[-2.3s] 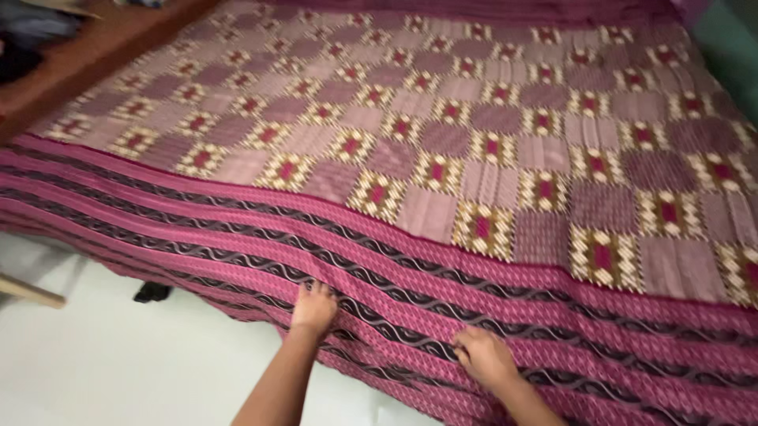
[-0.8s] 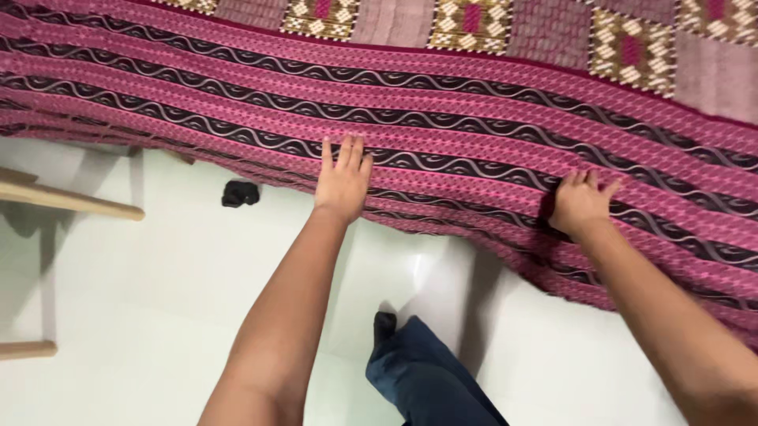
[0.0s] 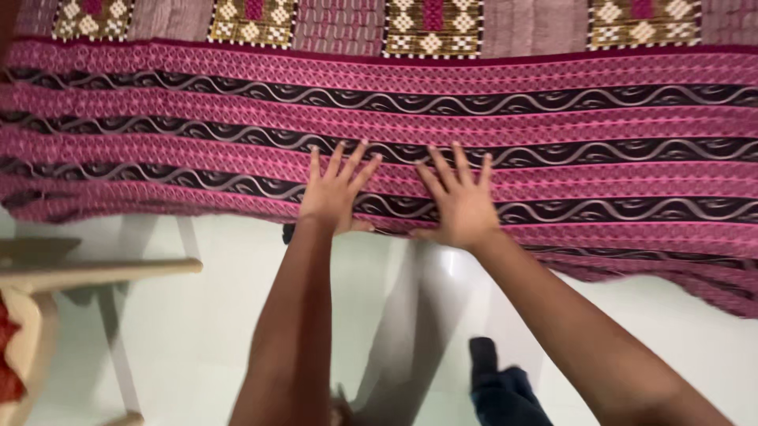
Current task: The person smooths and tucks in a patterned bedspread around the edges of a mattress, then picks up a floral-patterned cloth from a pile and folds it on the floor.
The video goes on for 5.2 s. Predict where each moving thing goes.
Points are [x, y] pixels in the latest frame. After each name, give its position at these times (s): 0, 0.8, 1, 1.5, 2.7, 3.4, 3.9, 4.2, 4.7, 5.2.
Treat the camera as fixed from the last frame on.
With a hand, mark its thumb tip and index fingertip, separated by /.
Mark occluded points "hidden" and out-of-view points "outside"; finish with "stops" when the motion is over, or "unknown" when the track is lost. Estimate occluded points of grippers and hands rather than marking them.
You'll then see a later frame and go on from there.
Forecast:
pink patterned bedspread: [391, 118] [465, 121] [452, 152] [422, 154] [300, 193] [390, 190] [371, 214] [338, 228] [299, 208] [319, 229]
left hand: [371, 229]/[379, 156] [481, 224]/[485, 181] [451, 215]/[446, 178] [421, 203]/[414, 180] [267, 257]/[231, 239] [315, 246]/[300, 235] [289, 284]/[282, 282] [280, 313]/[275, 299] [260, 290]/[263, 285] [253, 286]/[254, 279]
right hand: [420, 239]/[422, 164] [525, 235]/[545, 186] [494, 221]/[513, 174] [465, 198]/[465, 169] [437, 193]/[436, 170] [480, 193]/[494, 171] [463, 231]/[464, 229] [398, 292]/[386, 272] [375, 282]/[372, 277] [427, 239]/[434, 230]

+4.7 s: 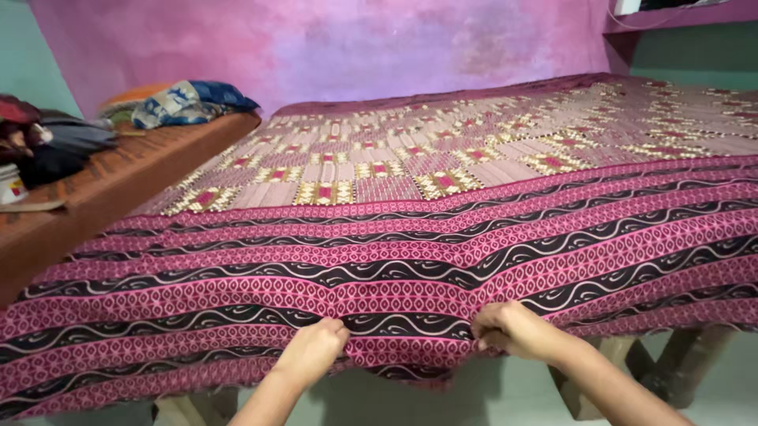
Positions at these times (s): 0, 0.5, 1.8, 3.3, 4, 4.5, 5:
pink patterned bedspread: [415, 219] [436, 220] [372, 228] [492, 203] [496, 193] [492, 192] [472, 185]
left hand: [334, 344]/[339, 341] [342, 300]/[347, 289] [211, 301]/[205, 298] unknown
right hand: [485, 345]/[481, 336] [551, 265]/[558, 237] [315, 281]/[319, 276] [643, 291]/[655, 244] [694, 287]/[695, 271] outside [750, 299]/[740, 275]

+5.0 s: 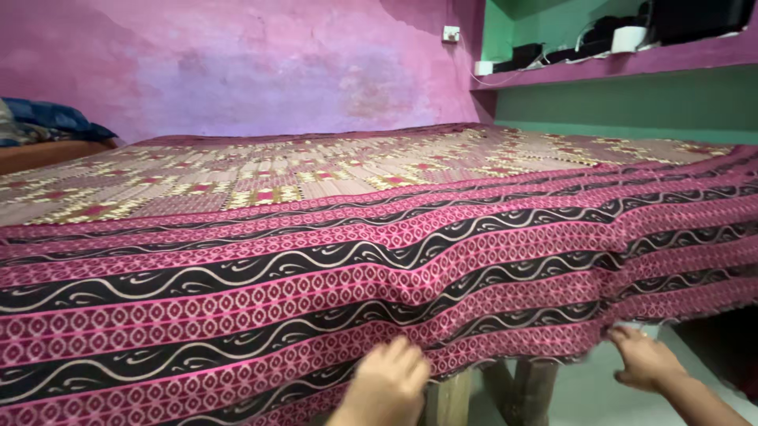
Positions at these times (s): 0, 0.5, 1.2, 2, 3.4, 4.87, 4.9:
pink patterned bedspread: [355, 243] [364, 256] [361, 262] [359, 262] [333, 239] [343, 266] [343, 266]
left hand: [409, 394]/[413, 372] [349, 306]/[349, 298] [353, 308]/[348, 305] [369, 326]/[359, 308] [238, 354]/[202, 376] outside/[522, 421] outside
right hand: [614, 355]/[603, 331] [434, 308]/[431, 286] [462, 279]/[470, 247] [471, 313]/[474, 283] [471, 346]/[461, 312] outside outside

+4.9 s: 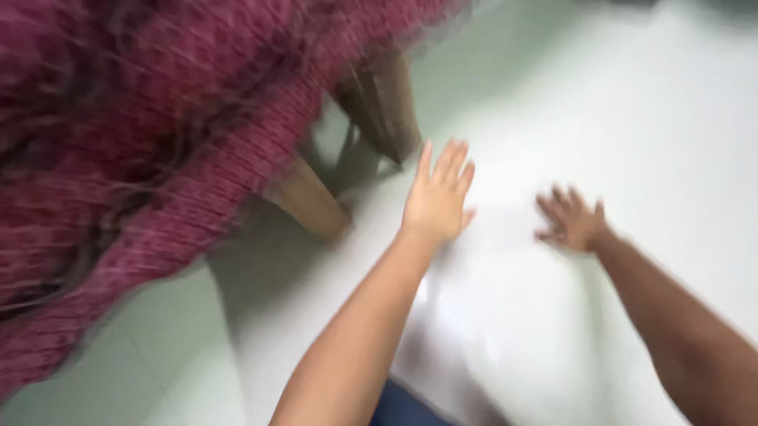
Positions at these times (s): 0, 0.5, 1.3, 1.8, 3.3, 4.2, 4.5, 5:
pink patterned bedspread: [154, 124] hidden hidden outside outside outside outside outside
left hand: [477, 216]/[474, 163] [592, 252]/[600, 207] [549, 267]/[550, 233] [579, 104]/[588, 61] [428, 134]/[423, 119] outside outside outside
right hand: [536, 234]/[540, 194] [583, 260]/[601, 207] [550, 275]/[559, 241] [567, 202]/[590, 153] outside outside outside outside

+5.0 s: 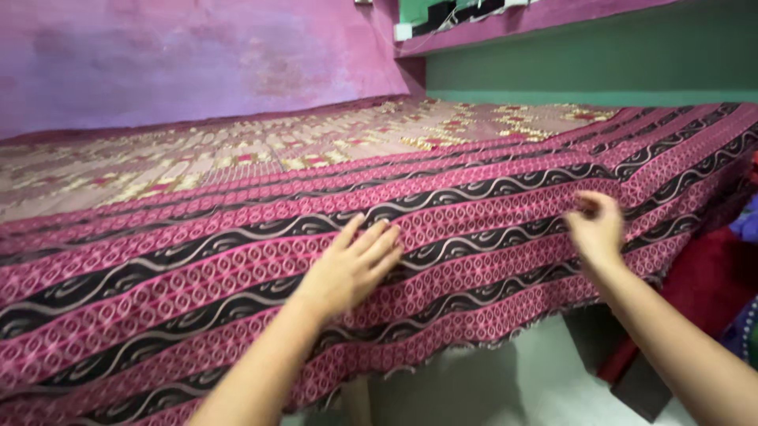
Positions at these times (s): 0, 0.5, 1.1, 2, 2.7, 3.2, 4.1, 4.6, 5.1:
pink patterned bedspread: [355, 225] [349, 220] [355, 197] [339, 192] [276, 198] [215, 227] [210, 252] [289, 212] [284, 197]
left hand: [378, 268]/[396, 241] [399, 225]/[438, 202] [404, 226]/[430, 199] [423, 241]/[438, 232] [375, 232]/[355, 253] [413, 235]/[403, 232] [375, 271]/[336, 252] [315, 329]/[308, 283] [308, 298]/[298, 270]
right hand: [568, 215]/[583, 198] [484, 215]/[484, 164] [503, 170]/[503, 121] [501, 211]/[516, 219] [515, 210]/[537, 218] [439, 263]/[437, 229] [419, 261]/[414, 241] [350, 311]/[331, 273] [308, 314]/[315, 251]

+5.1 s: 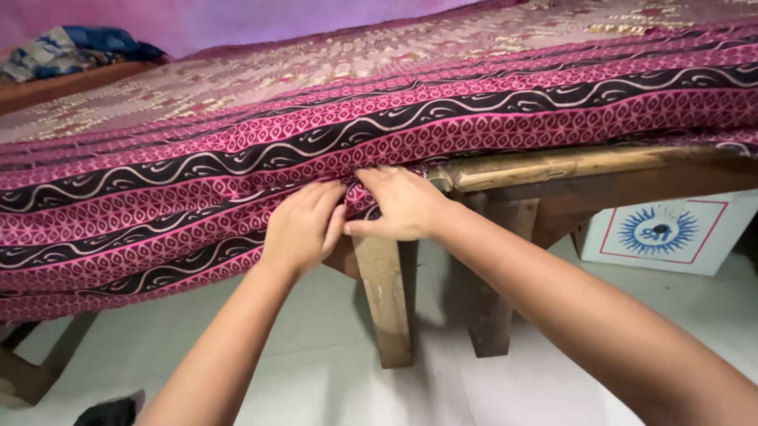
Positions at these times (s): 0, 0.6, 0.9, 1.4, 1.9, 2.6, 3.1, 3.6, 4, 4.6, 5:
pink patterned bedspread: [332, 118] [327, 117] [325, 95] [347, 90] [315, 68] [313, 106] [267, 95] [248, 105] [231, 123] [192, 185] [149, 263]
left hand: [350, 214]/[344, 189] [310, 193]/[280, 212] [299, 225]/[280, 187] [273, 189]/[256, 197] [276, 205]/[265, 187] [257, 224]/[247, 204] [239, 173]/[224, 147] [260, 181]/[240, 111] [247, 193]/[232, 130] [239, 228]/[223, 180] [222, 294]/[199, 247]
right hand: [349, 228]/[362, 174] [374, 221]/[361, 196] [363, 210]/[364, 170] [425, 213]/[414, 172] [383, 164]/[395, 147] [385, 166]/[398, 151] [373, 122]/[366, 79] [363, 169]/[301, 96] [329, 154]/[275, 123] [292, 218]/[276, 168] [286, 276]/[262, 224]

